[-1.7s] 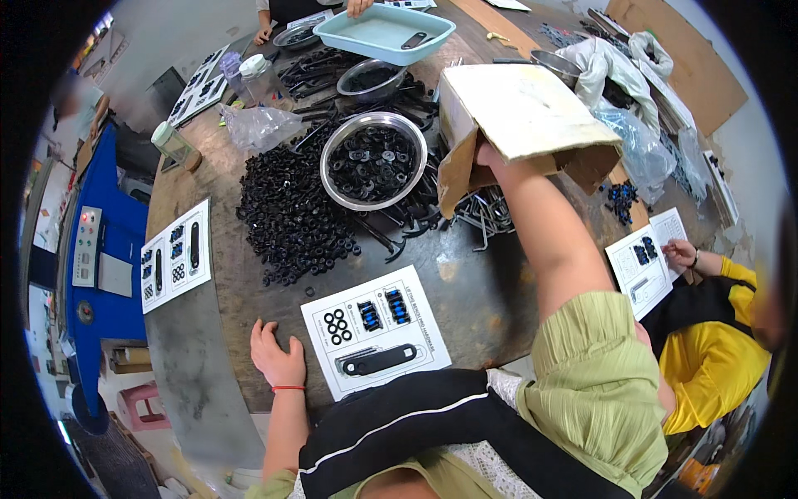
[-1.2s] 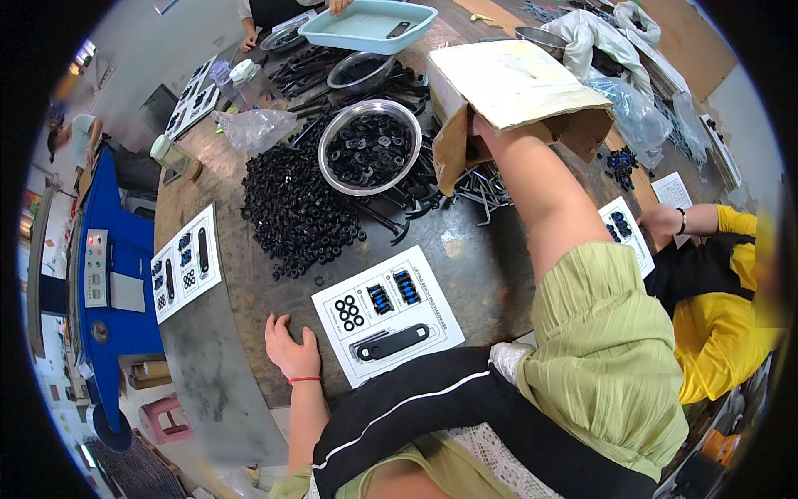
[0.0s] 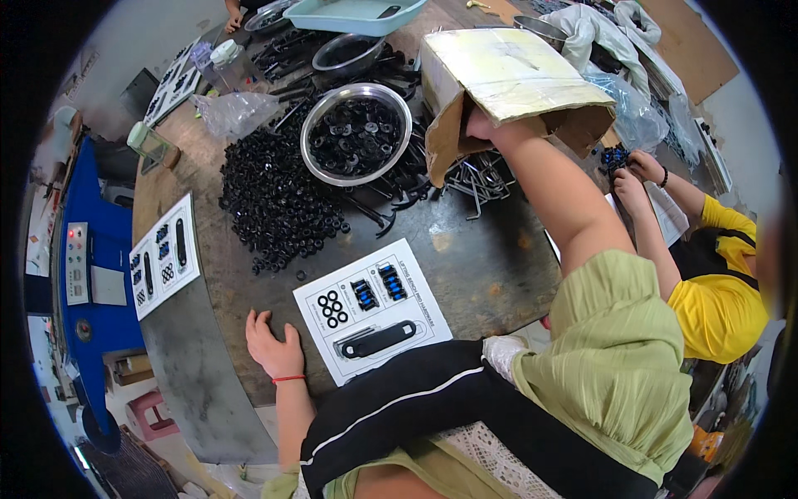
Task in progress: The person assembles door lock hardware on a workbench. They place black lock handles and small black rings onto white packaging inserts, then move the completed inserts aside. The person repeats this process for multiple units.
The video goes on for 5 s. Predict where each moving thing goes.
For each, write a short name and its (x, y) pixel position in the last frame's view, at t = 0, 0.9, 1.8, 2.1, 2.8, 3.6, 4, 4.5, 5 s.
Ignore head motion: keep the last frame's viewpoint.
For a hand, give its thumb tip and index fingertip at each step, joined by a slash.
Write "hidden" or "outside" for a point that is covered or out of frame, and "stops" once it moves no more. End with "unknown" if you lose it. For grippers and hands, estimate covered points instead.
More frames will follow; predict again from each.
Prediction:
white hardware insert card: (372, 312) (372, 312) (372, 312) (378, 322) (284, 371) (205, 404) (194, 402) (184, 392) (174, 381)
left hand: (285, 327)/(267, 314) (287, 333)/(268, 319) (332, 370)/(303, 347) (339, 377)/(316, 349) (249, 454)/(241, 422) (206, 456)/(199, 441) (202, 450)/(197, 440) (191, 438)/(186, 429) (184, 425)/(177, 418)

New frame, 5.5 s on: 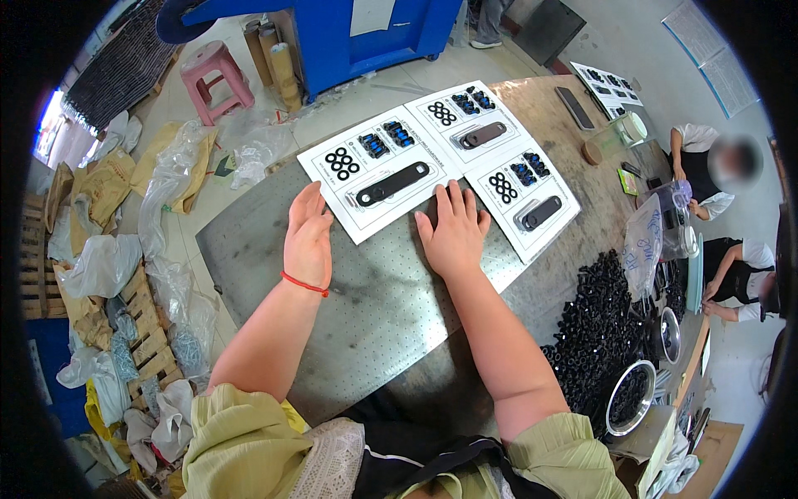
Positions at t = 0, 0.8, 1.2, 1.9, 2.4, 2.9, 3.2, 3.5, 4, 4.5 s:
white hardware insert card: (379, 172) (383, 132) stops
white hardware insert card: outside outside (582, 497) outside (547, 464) (533, 423) (524, 424) stops
pair of black handle plates: hidden hidden hidden hidden hidden hidden hidden hidden (638, 441) (631, 476)
left hand: (324, 217)/(318, 181) (342, 198)/(306, 158) (563, 393)/(603, 368) outside (536, 491)/(555, 477) (519, 437)/(529, 418) (525, 392)/(535, 376) (536, 391)/(547, 373) (548, 384)/(560, 367) (576, 433)/(590, 419)
right hand: (420, 215)/(443, 188) (500, 334)/(517, 303) (604, 493)/(611, 493) outside outside (549, 479)/(562, 471) (624, 451)/(628, 447) (624, 441)/(635, 435) (627, 445)/(627, 442) (638, 482)/(641, 479)

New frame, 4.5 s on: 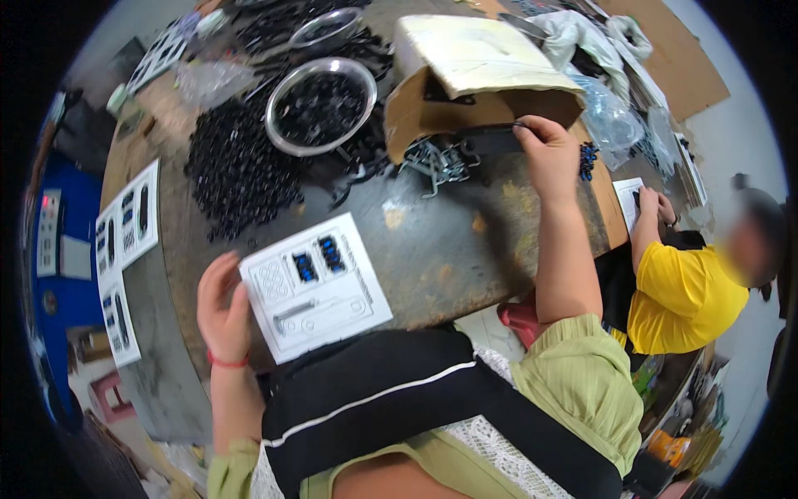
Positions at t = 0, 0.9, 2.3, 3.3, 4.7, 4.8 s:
pair of black handle plates: (494, 138) (297, 317) (330, 328) stops
left hand: (242, 287)/(234, 263) (264, 337)/(269, 310) (294, 359)/(283, 352) (255, 349)/(235, 337) (262, 294)/(254, 285) (261, 294)/(253, 286)
right hand: (516, 127)/(517, 119) (315, 339)/(310, 326) (344, 339)/(330, 325) (331, 251)/(319, 232) (270, 279)/(278, 272) (272, 277)/(279, 270)

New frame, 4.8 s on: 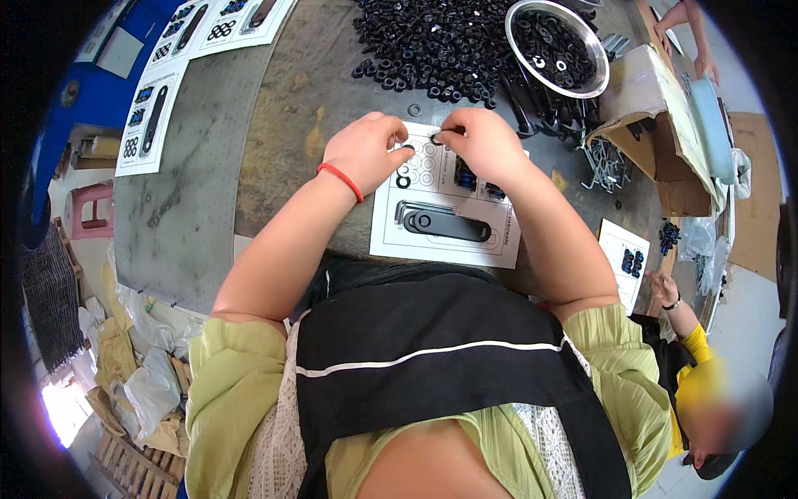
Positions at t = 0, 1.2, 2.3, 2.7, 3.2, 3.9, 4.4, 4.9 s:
handful of small black rings: (435, 140) (434, 157) (417, 157) stops
small black ring: hidden hidden hidden hidden hidden (477, 153) (429, 181) (427, 183)
left hand: (404, 152)/(396, 138) (408, 162)/(404, 154) (405, 152)/(402, 140) (400, 176)/(391, 165) (396, 188)/(379, 183) (399, 192)/(384, 186) (407, 185)/(398, 181) (412, 241)/(387, 184)
right hand: (439, 142)/(443, 140) (436, 157)/(441, 147) (487, 139)/(492, 131) (634, 118)/(640, 115) (584, 94)/(580, 90) (485, 151)/(485, 144) (437, 189)/(445, 185) (514, 230)/(534, 200)

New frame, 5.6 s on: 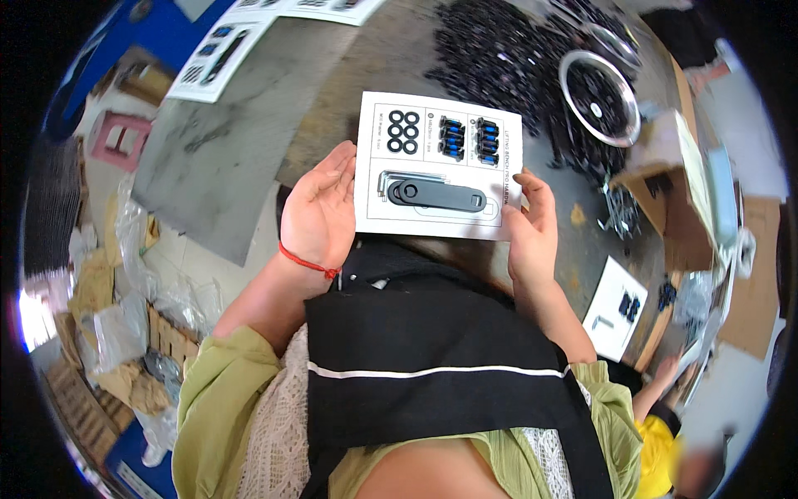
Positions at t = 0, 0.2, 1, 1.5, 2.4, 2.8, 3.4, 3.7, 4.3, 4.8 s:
white hardware insert card: (438, 166) (358, 149) (172, 187) (166, 183) (160, 166) (181, 136) stops
white hardware insert card: (616, 309) (616, 309) (616, 309) (616, 309) (616, 309) (616, 309) (611, 282) (608, 281) (533, 216) (476, 175)
pair of black handle plates: (436, 196) (368, 179) (189, 197) (182, 190) (175, 171) (185, 141) stops
handful of small black rings: (403, 130) (315, 125) (158, 201) (153, 199) (150, 188) (153, 161) stops
small black ring: (410, 147) (317, 143) (152, 202) (148, 198) (144, 182) hidden hidden hidden hidden hidden
left hand: (332, 172)/(355, 149) (239, 199)/(261, 166) (137, 252)/(140, 235) (143, 243)/(140, 231) (147, 217)/(137, 210) (141, 194)/(118, 191) (583, 304)/(617, 282) (583, 317)/(610, 294) (513, 221)/(524, 202) (434, 157)/(443, 142)
right hand: (505, 213)/(517, 177) (434, 178)/(434, 136) (191, 163)/(183, 143) (202, 180)/(190, 151) (201, 166)/(195, 131) (223, 149)/(212, 113) (649, 300)/(656, 303) (648, 314)/(648, 312) (586, 264)/(598, 254) (555, 226)/(564, 211)

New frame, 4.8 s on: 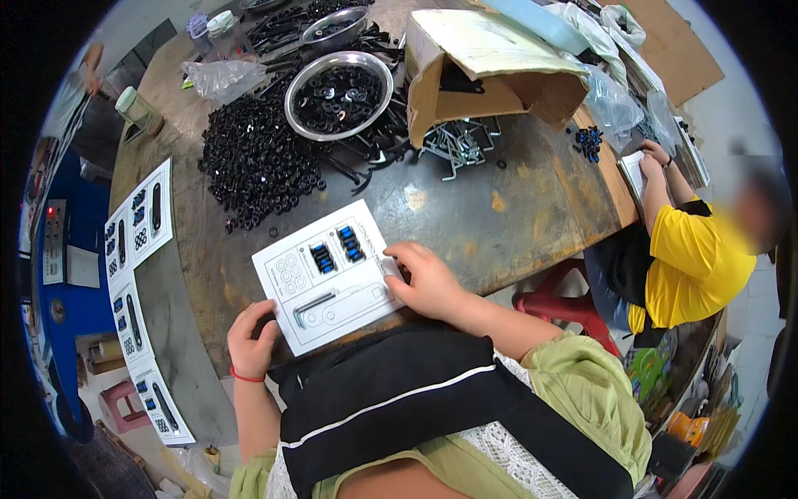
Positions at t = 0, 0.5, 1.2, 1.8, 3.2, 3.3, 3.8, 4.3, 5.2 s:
flat black handle plate: hidden hidden (507, 122) (352, 278) (321, 321) (322, 318) (350, 327) (339, 325) (333, 326)
flat black handle plate: hidden hidden (460, 91) (456, 104) (303, 325) (305, 323) (350, 330) (339, 327) (338, 325)
left hand: (271, 324)/(267, 307) (238, 296)/(227, 287) (270, 280)/(262, 261) (351, 278)/(365, 263) (306, 311)/(324, 291) (306, 318)/(318, 285) (302, 356)/(286, 341) (318, 349)/(308, 346) (258, 327)/(253, 327)
right hand: (392, 277)/(391, 252) (481, 80)/(487, 64) (525, 127)/(522, 130) (454, 119)/(457, 110) (351, 343)/(337, 315) (346, 339)/(333, 310) (373, 329)/(358, 313) (365, 326)/(354, 312) (342, 105)/(346, 101)

